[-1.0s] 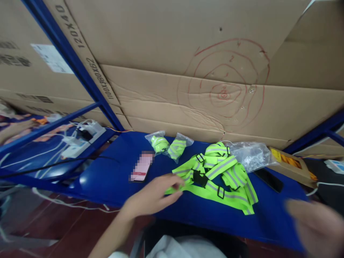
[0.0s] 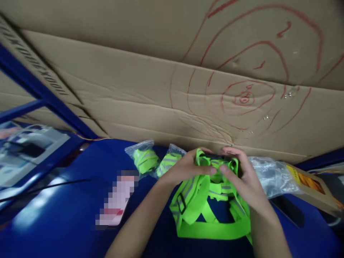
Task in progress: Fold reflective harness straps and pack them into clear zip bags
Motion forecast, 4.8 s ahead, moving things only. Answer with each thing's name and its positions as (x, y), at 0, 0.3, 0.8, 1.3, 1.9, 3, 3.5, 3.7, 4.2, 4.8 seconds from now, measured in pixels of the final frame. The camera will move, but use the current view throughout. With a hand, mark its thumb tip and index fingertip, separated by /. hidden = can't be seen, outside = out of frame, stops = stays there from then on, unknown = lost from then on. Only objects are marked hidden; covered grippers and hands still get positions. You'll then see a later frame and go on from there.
neon green reflective harness with black buckle: (210, 192) (204, 177) (226, 252) (203, 212) (201, 217) (205, 214) outside outside outside outside
left hand: (217, 172)/(213, 155) (202, 157)/(201, 142) (215, 211)/(213, 164) (193, 202)/(196, 204) (194, 209)/(203, 200) (191, 194)/(198, 209) (206, 213)/(206, 219) (210, 220)/(206, 224) (212, 227)/(210, 211) outside/(214, 228)
right hand: (224, 164)/(225, 149) (217, 165)/(209, 156) (239, 210)/(224, 204) (214, 201)/(209, 213) (214, 210)/(208, 217) (218, 201)/(210, 211) (220, 208)/(210, 205) (217, 214)/(207, 205) (214, 231)/(214, 200) (217, 230)/(215, 211)

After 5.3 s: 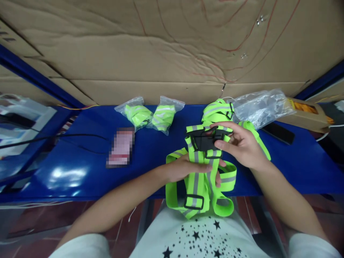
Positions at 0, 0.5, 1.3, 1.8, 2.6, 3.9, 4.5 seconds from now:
neon green reflective harness with black buckle: (202, 172) (193, 171) (199, 165) (211, 167) (203, 153) (204, 166) (202, 161)
left hand: (214, 169)/(225, 165) (197, 142)/(205, 137) (208, 165)/(222, 164) (197, 169)/(214, 173) (199, 149)/(206, 147) unknown
right hand: (213, 147)/(210, 128) (209, 155)/(194, 151) (210, 149)/(215, 135) unknown

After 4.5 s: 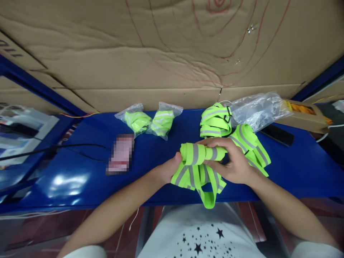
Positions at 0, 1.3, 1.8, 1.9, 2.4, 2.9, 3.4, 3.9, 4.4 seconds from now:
neon green reflective harness with black buckle: (200, 166) (206, 161) (217, 153) (215, 153) (201, 167) (201, 169) (198, 175) (199, 162) (195, 162)
left hand: (177, 153)/(210, 155) (214, 174)/(228, 171) (203, 177)/(220, 181) (208, 185)/(215, 176) (211, 171)/(211, 161) (213, 182)/(219, 180) (185, 178)/(207, 142) (202, 167)/(200, 132) (202, 161)/(196, 135)
right hand: (205, 161)/(207, 147) (207, 146)/(206, 132) (225, 130)/(233, 114) (224, 133)/(231, 116) (203, 157)/(202, 140) (208, 155)/(206, 140) (215, 168)/(201, 169) (208, 155)/(202, 130) (196, 155)/(196, 131)

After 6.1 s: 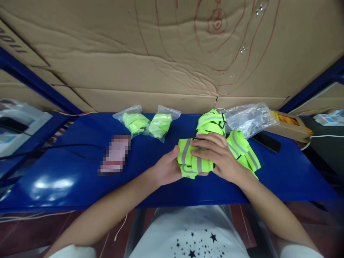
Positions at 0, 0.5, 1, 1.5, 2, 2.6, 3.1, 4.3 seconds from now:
neon green reflective harness with black buckle: (193, 158) (190, 148) (193, 150) (192, 150) (187, 149) (190, 149) (192, 152) (184, 144)
clear plastic zip bag: (250, 119) (250, 119) (250, 119) (250, 119) (250, 119) (246, 119) (224, 121) (207, 127)
left hand: (181, 146)/(199, 146) (194, 157)/(192, 131) (197, 169)/(198, 140) (195, 158)/(197, 137) (194, 143)/(195, 139) (197, 148)/(195, 140) (193, 155)/(196, 139) (194, 145)/(186, 137)
right hand: (204, 159)/(190, 154) (204, 152)/(203, 127) (190, 161)/(188, 145) (192, 151)/(190, 147) (199, 152)/(200, 147) (230, 128)/(235, 126) (213, 140)/(210, 139) (198, 147)/(197, 141)

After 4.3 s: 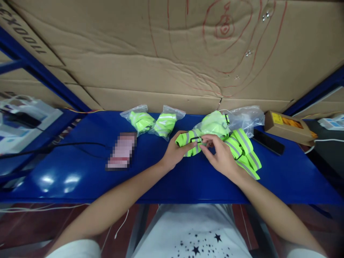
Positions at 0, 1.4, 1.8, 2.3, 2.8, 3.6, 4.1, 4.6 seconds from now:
neon green reflective harness with black buckle: (189, 143) (191, 143) (192, 147) (190, 143) (196, 143) (194, 148) (194, 143) (197, 143)
clear plastic zip bag: (212, 126) (210, 123) (211, 122) (198, 117) (196, 110) (187, 113) (176, 118) (179, 120)
left hand: (198, 143)/(191, 136) (197, 144)/(191, 130) (198, 147)/(187, 124) (197, 143)/(183, 132) (187, 133)/(183, 134) (197, 138)/(194, 134) stops
right hand: (202, 145)/(202, 140) (211, 141)/(210, 140) (209, 142)/(205, 140) (204, 145)/(203, 143) (200, 140)/(193, 137) (195, 149)/(199, 142) (196, 143)/(206, 133) (192, 149)/(203, 134)

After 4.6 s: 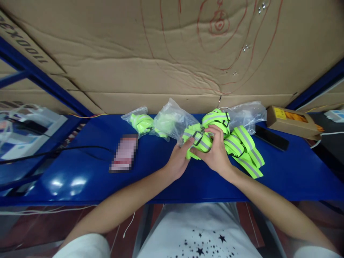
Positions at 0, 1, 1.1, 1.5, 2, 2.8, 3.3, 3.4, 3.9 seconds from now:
clear plastic zip bag: (175, 120) (173, 130) (174, 127) (173, 122) (172, 127) (172, 132) (176, 124) (173, 121) (177, 122)
left hand: (194, 137)/(195, 132) (193, 138)/(199, 135) (192, 137)/(197, 135) (186, 133)/(193, 130) (188, 135)/(191, 133) (191, 138)/(193, 137) (195, 142)/(194, 131) stops
right hand: (192, 149)/(203, 133) (195, 149)/(201, 136) (190, 154)/(197, 136) (193, 157)/(198, 139) (189, 154)/(191, 140) (190, 155)/(189, 143) (192, 158)/(204, 135) (192, 159)/(201, 136) (193, 156)/(196, 135)

